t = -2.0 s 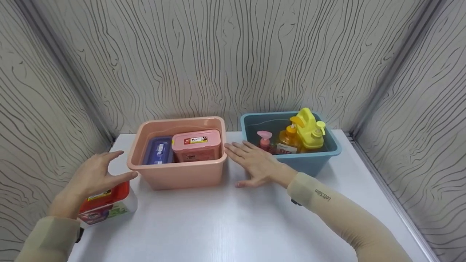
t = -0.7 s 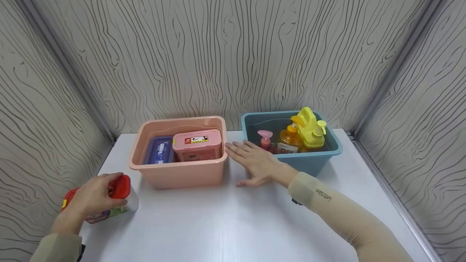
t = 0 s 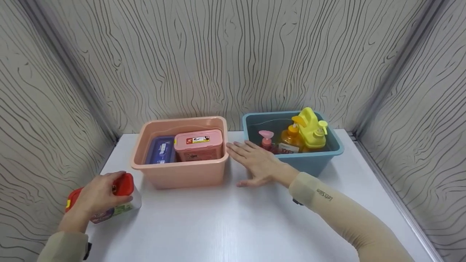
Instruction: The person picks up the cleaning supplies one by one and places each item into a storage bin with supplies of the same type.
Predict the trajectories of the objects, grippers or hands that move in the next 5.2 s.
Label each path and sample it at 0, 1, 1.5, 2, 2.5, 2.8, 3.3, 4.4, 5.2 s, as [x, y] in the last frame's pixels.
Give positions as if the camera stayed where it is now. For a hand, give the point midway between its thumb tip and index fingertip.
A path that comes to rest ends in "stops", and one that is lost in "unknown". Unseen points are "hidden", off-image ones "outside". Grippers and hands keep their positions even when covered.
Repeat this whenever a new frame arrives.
white detergent box with red lid: [105, 199] [111, 196] [113, 195] [113, 195] [113, 195] [113, 194] [117, 194] [98, 187] [96, 169]
left hand: [136, 192] [127, 191] [120, 196] [119, 196] [119, 196] [120, 196] [124, 194] [103, 187] [100, 169]

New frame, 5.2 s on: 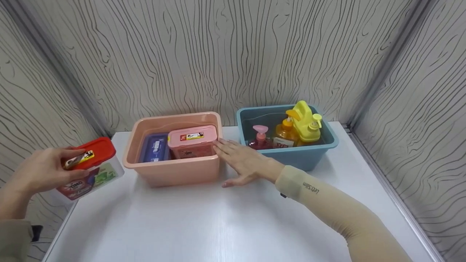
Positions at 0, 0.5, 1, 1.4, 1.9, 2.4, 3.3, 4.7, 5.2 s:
white detergent box with red lid: [87, 170] [83, 159] [90, 151] [104, 144] [125, 138] [144, 136] [175, 140] [190, 143] [190, 146]
left hand: [92, 170] [89, 158] [98, 150] [113, 144] [133, 138] [154, 136] [183, 141] [198, 149] [199, 153]

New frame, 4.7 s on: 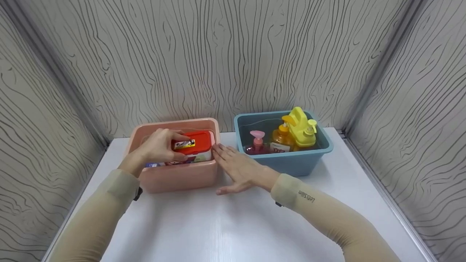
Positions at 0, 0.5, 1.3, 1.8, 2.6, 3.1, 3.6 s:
white detergent box with red lid: [188, 148] [188, 151] [190, 152] [192, 154] [191, 158] stops
right hand: [219, 177] [219, 176] [219, 173] [219, 173] [220, 172] [223, 172] [241, 168]

